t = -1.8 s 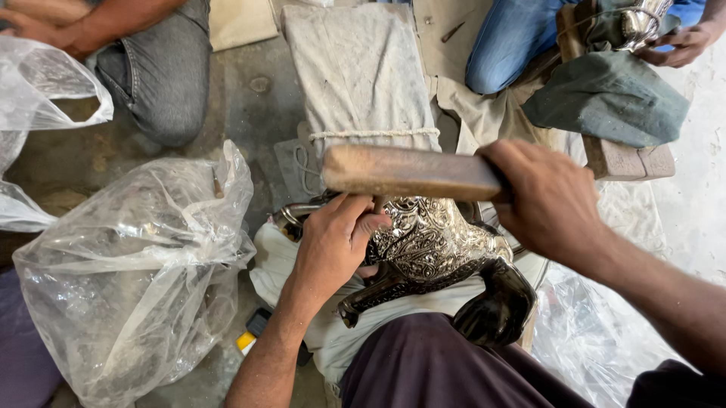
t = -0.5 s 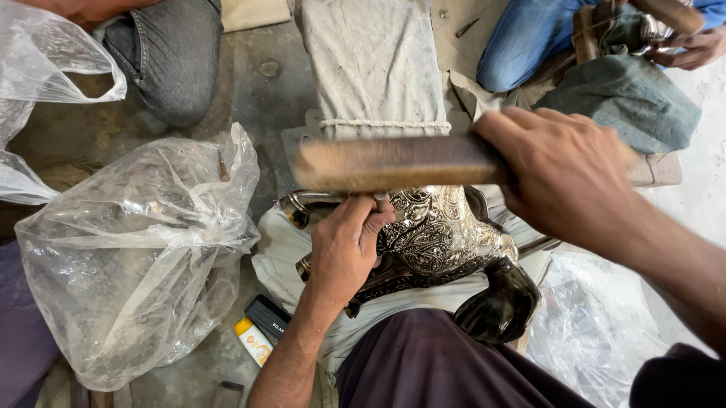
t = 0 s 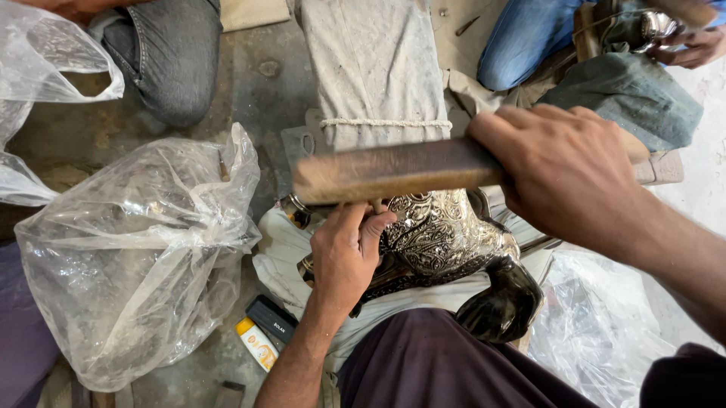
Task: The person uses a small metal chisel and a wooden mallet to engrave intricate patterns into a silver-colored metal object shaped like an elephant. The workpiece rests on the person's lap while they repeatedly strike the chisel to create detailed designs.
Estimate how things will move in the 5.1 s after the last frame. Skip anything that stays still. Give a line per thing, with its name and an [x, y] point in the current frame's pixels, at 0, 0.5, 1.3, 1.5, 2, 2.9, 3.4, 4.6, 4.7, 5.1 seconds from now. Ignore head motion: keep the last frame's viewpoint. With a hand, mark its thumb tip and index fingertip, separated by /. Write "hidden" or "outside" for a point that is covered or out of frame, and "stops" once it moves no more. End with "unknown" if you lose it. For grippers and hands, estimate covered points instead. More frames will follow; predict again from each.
wooden mallet stick: [476, 161] [480, 168] [457, 176] [453, 175] [427, 181] [417, 195] [458, 203] [445, 212] [464, 215] [456, 222]
small metal chisel: [377, 207] [376, 212] [368, 219] [366, 221] [365, 220] hidden hidden hidden hidden hidden
left hand: [393, 213]/[380, 207] [390, 214]/[380, 211] [381, 222]/[374, 213] [384, 221]/[375, 216] [381, 221]/[376, 221] [378, 227]/[365, 220] [391, 237]/[394, 226] [384, 246]/[378, 238] [385, 244]/[378, 238] [383, 249]/[376, 245]
right hand: [497, 158]/[489, 150] [486, 151]/[483, 147] [462, 166]/[465, 153] [454, 163]/[463, 153] [442, 159]/[448, 154] [456, 180]/[453, 169] [501, 205]/[494, 184] [487, 200]/[477, 190] [483, 199]/[471, 192] [471, 209]/[464, 196]

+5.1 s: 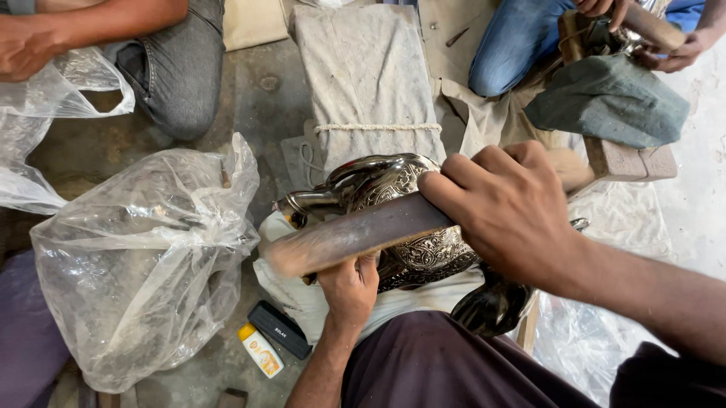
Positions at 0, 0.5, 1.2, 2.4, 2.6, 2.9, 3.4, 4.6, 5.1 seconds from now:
wooden mallet stick: [437, 211] [443, 217] [413, 240] [449, 223] [495, 197] [479, 214] stops
small metal chisel: hidden hidden hidden hidden [287, 276] [314, 267] [337, 239] [338, 249] [343, 244]
engraved silver metal elephant: [417, 239] [417, 239] [417, 239] [417, 239] [408, 226] [403, 236] [404, 229] [410, 227] [412, 225]
left hand: [375, 245]/[369, 241] [363, 252]/[364, 254] [365, 258]/[363, 248] [347, 262]/[336, 260] [304, 270]/[291, 267] [331, 262]/[322, 254] [356, 238]/[347, 228] [354, 248]/[341, 235] [363, 244]/[348, 229]
right hand: [450, 198]/[443, 186] [447, 210]/[432, 197] [417, 228]/[416, 210] [472, 209]/[464, 190] [479, 244]/[493, 217] [461, 257]/[470, 227] [454, 255]/[460, 231] [457, 252]/[462, 224] [455, 251]/[462, 221]

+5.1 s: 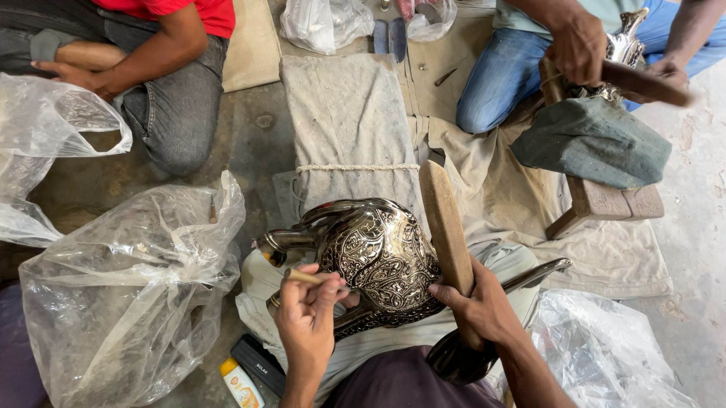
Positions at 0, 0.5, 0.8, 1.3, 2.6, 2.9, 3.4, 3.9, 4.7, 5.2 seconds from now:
wooden mallet stick: [451, 249] [503, 212] [491, 212] [469, 256] [513, 233] [496, 254] [530, 210] [513, 125] [527, 142] [504, 134]
small metal chisel: [314, 280] [370, 255] hidden hidden hidden hidden [348, 210] [393, 178] [394, 185] [402, 185]
engraved silver metal elephant: [382, 263] [402, 261] stops
left hand: [333, 281]/[320, 265] [391, 254]/[377, 242] [386, 254]/[379, 243] [375, 259]/[372, 247] [379, 259]/[377, 244] [389, 259]/[385, 246] [370, 220]/[360, 207] [407, 194]/[394, 175] [406, 202]/[391, 183] [409, 206]/[400, 181]
right hand: [431, 289]/[443, 256] [522, 226]/[516, 185] [499, 201]/[475, 164] [488, 245]/[461, 207] [484, 242]/[459, 198] [493, 252]/[461, 220] [543, 212]/[526, 177] [526, 163]/[518, 113] [528, 154]/[498, 131] [520, 166]/[500, 129]

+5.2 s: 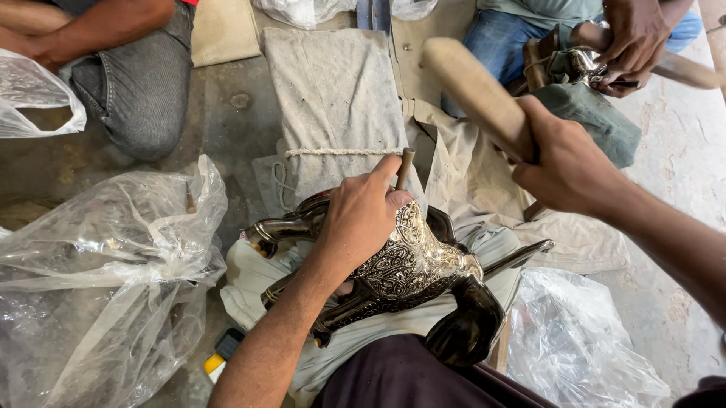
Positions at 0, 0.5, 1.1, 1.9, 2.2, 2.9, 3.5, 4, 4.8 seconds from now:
wooden mallet stick: [505, 122] [514, 131] [522, 136] [536, 139] [541, 173] [492, 276] [517, 276] [524, 276] [513, 274]
small metal chisel: [403, 175] [401, 180] [408, 181] [414, 186] [415, 187] [471, 401] hidden hidden [327, 298]
left hand: [410, 197]/[399, 170] [410, 200]/[400, 175] [413, 204]/[403, 178] [419, 206]/[411, 178] [418, 211]/[409, 187] outside/[454, 404] [408, 397]/outside [348, 398]/[348, 393] [337, 309]/[329, 291]
right hand: [520, 156]/[501, 116] [538, 172]/[514, 129] [541, 181]/[519, 141] [536, 187]/[527, 150] [542, 191]/[528, 151] [482, 313]/[492, 270] [502, 309]/[502, 270] [503, 305]/[517, 276] [498, 299]/[510, 266]

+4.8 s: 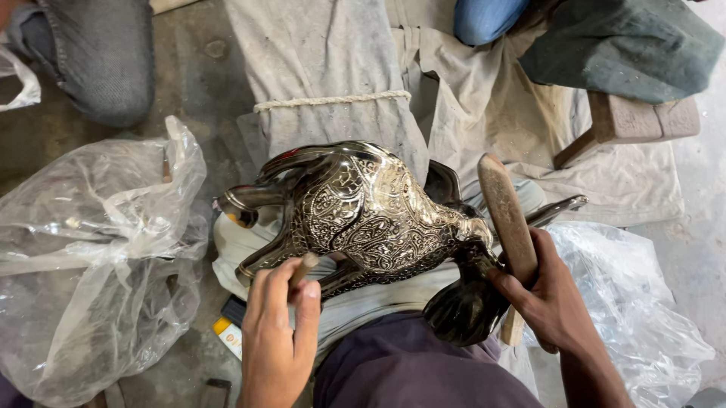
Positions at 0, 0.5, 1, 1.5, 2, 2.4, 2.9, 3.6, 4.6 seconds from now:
wooden mallet stick: [514, 244] [520, 221] [584, 104] [521, 94] [526, 141] [532, 147] [531, 172] [537, 182] [560, 188]
small metal chisel: [302, 272] [338, 172] [363, 156] [383, 161] [399, 169] [408, 177] [416, 184] [424, 195] [428, 197]
left hand: [311, 283]/[304, 264] [362, 192]/[338, 151] [378, 183]/[359, 157] [380, 185]/[376, 158] [366, 179]/[391, 161] [371, 185]/[399, 169] [384, 190]/[405, 173] [389, 192]/[412, 177] [377, 185]/[418, 176]
right hand: [495, 270]/[512, 235] [498, 249]/[521, 215] [522, 164]/[563, 96] [532, 155]/[520, 94] [539, 166]/[537, 122] [530, 161]/[529, 134] [526, 178]/[532, 166] [532, 189]/[540, 181] [527, 186]/[560, 165]

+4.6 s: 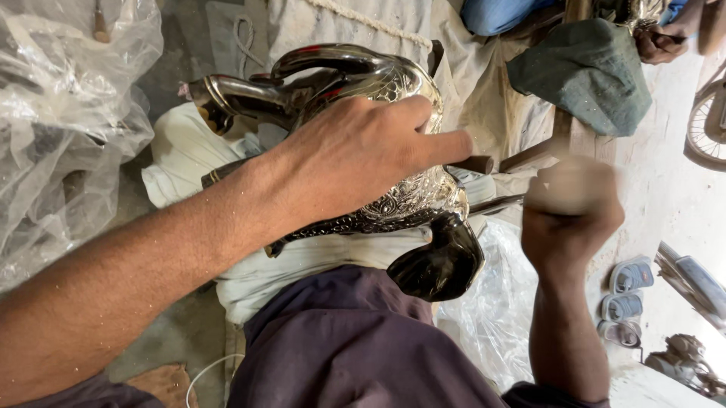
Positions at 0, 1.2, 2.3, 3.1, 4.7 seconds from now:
wooden mallet stick: [571, 193] [610, 192] [572, 207] [618, 190] [579, 194]
small metal chisel: [467, 163] [456, 183] [453, 182] [440, 174] [422, 165]
left hand: [410, 134]/[463, 137] [411, 160]/[448, 159] [409, 154]/[442, 157] [393, 155]/[433, 152] [371, 162]/[423, 148]
right hand: [537, 184]/[579, 170] [533, 170]/[577, 164] [526, 169]/[573, 164] [547, 164]/[569, 166] [549, 158]/[560, 162]

